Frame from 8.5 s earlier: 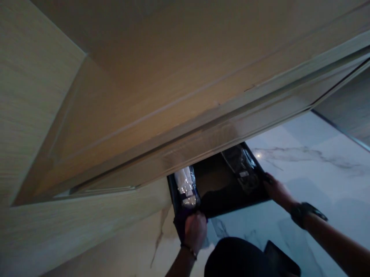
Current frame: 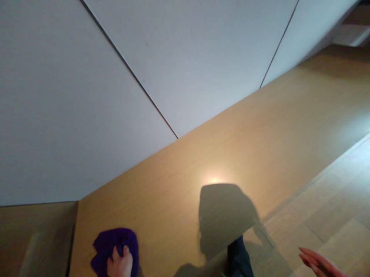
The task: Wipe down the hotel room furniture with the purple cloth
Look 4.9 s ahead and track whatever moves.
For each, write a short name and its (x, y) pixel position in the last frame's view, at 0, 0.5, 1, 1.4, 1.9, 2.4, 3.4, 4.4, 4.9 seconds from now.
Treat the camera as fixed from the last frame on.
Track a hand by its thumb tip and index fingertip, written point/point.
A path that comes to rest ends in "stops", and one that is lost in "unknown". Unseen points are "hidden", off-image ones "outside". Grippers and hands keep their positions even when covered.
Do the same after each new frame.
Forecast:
purple cloth: (117, 248) (254, 177) (209, 193) (229, 182) (225, 181) (225, 182) (232, 174) (237, 187) (234, 182)
left hand: (125, 243)/(121, 241) (254, 191)/(253, 177) (216, 195)/(214, 185) (228, 165)/(230, 157) (230, 162)/(230, 158) (231, 162)/(231, 160) (223, 155)/(222, 153) (233, 169)/(232, 165) (232, 162)/(232, 159)

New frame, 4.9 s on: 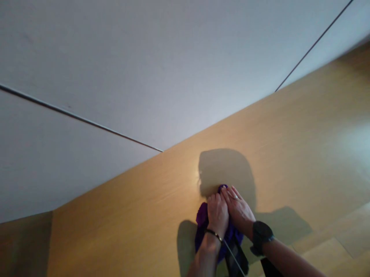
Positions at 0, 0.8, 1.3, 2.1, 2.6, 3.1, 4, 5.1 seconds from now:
purple cloth: (218, 225) (223, 216) (219, 231) (216, 228) (218, 228) (216, 216) (247, 214) (232, 192)
left hand: (220, 195)/(222, 188) (219, 190)/(220, 184) (220, 201)/(221, 192) (199, 201)/(201, 188) (200, 202)/(201, 187) (225, 229)/(221, 210) (260, 229)/(265, 216) (230, 182)/(234, 173)
right hand: (225, 197)/(219, 187) (223, 193)/(218, 183) (225, 203)/(219, 192) (232, 191)/(221, 183) (232, 191)/(222, 183) (246, 225)/(235, 213) (270, 232)/(263, 214) (319, 202)/(320, 185)

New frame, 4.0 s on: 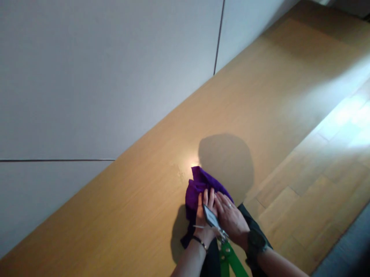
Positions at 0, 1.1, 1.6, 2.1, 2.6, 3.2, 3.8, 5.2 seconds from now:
purple cloth: (203, 199) (186, 183) (149, 147) (215, 150) (158, 142) (221, 158) (209, 143) (201, 129)
left hand: (215, 207)/(219, 194) (183, 175)/(186, 165) (172, 126)/(166, 125) (216, 157)/(217, 147) (166, 136)/(158, 136) (218, 158)/(215, 149) (202, 124)/(200, 119) (199, 110)/(200, 105)
right hand: (222, 207)/(215, 194) (252, 170)/(254, 156) (256, 159)/(260, 141) (257, 159)/(261, 141) (257, 157)/(260, 141) (243, 141)/(233, 139) (212, 130)/(206, 126) (210, 126)/(206, 117)

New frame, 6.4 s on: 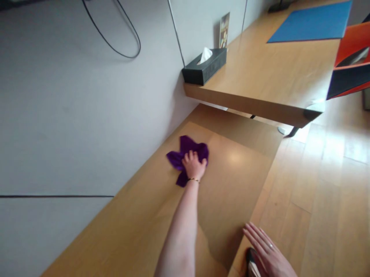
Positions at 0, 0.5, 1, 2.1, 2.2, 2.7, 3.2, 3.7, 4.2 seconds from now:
purple cloth: (188, 158) (166, 234) (185, 178) (183, 183) (183, 180) (183, 183) (184, 177) (183, 184) (185, 172)
left hand: (205, 161)/(196, 155) (176, 240)/(176, 222) (194, 166)/(198, 158) (192, 164)/(196, 158) (193, 165)/(196, 159) (191, 164)/(197, 158) (192, 162)/(196, 156) (191, 165)/(196, 159) (195, 151)/(198, 149)
right hand: (254, 250)/(243, 231) (250, 190)/(245, 177) (247, 191)/(243, 178) (248, 194)/(243, 177) stops

